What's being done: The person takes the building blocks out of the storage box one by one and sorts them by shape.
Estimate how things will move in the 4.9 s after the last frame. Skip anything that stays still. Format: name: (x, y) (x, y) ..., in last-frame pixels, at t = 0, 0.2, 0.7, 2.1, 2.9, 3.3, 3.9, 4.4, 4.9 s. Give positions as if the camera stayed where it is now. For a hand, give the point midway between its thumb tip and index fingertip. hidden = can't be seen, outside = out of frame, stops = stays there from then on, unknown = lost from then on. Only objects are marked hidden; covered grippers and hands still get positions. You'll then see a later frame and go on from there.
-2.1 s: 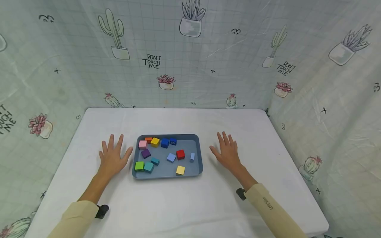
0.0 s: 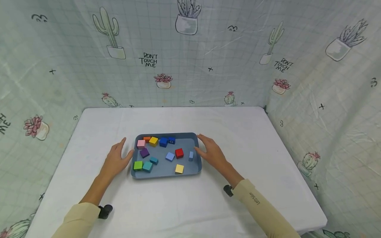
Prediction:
red cube block: (179, 153) (179, 153) (179, 153) (179, 153) (180, 154) (179, 153) (180, 152) (183, 149) (190, 144)
left hand: (126, 145) (126, 145) (129, 149) (131, 152) stops
right hand: (195, 142) (193, 143) (190, 145) (179, 152) (179, 154) (180, 154) (179, 153) (183, 149) (191, 145)

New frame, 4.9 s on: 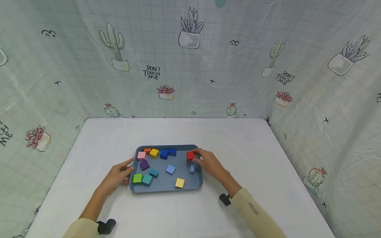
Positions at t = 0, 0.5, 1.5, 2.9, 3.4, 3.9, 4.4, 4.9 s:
red cube block: (190, 156) (202, 151) (205, 156) stops
right hand: (192, 156) (203, 152) (206, 156) (207, 156) (208, 155) (203, 149) (195, 154) (189, 161)

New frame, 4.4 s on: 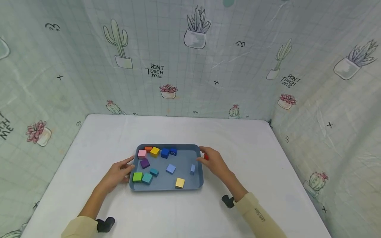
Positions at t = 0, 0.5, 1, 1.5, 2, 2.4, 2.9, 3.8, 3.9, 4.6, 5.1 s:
pale yellow cube block: (180, 182) (180, 182) (180, 182) (180, 182) (181, 179) (181, 179) (181, 179) (182, 176) (183, 176) (192, 166) (202, 157)
right hand: (197, 155) (190, 161) (180, 175) (178, 182) (178, 180) (180, 182) (181, 182) (182, 179) (182, 178) (192, 168) (201, 159)

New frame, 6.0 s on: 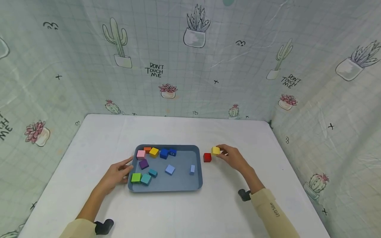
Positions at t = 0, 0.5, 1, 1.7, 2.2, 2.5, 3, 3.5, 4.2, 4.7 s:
right hand: (216, 153) (216, 156) (215, 157) (216, 156) (212, 151) (204, 151) (189, 151) (177, 152) (170, 152) (166, 152)

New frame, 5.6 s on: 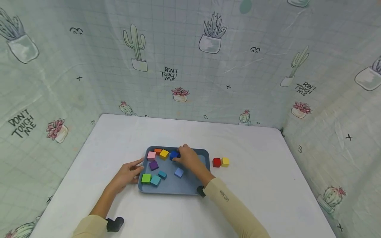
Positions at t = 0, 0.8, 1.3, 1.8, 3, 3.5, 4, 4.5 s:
dark blue cube block: (173, 156) (173, 155) (176, 150) (184, 150) (197, 158) (203, 158) (211, 159) (220, 156)
right hand: (174, 157) (174, 156) (176, 152) (184, 151) (197, 158) (204, 158) (212, 160) (221, 158)

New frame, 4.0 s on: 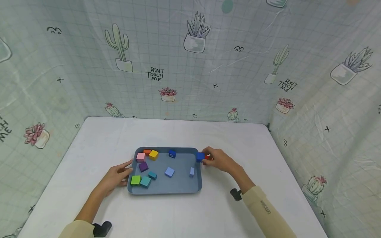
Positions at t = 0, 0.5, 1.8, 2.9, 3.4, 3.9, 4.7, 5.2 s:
dark blue cube block: (200, 157) (208, 154) (224, 158) stops
right hand: (201, 159) (210, 155) (225, 158) (225, 160) (228, 155) (222, 151) (209, 148) (204, 147)

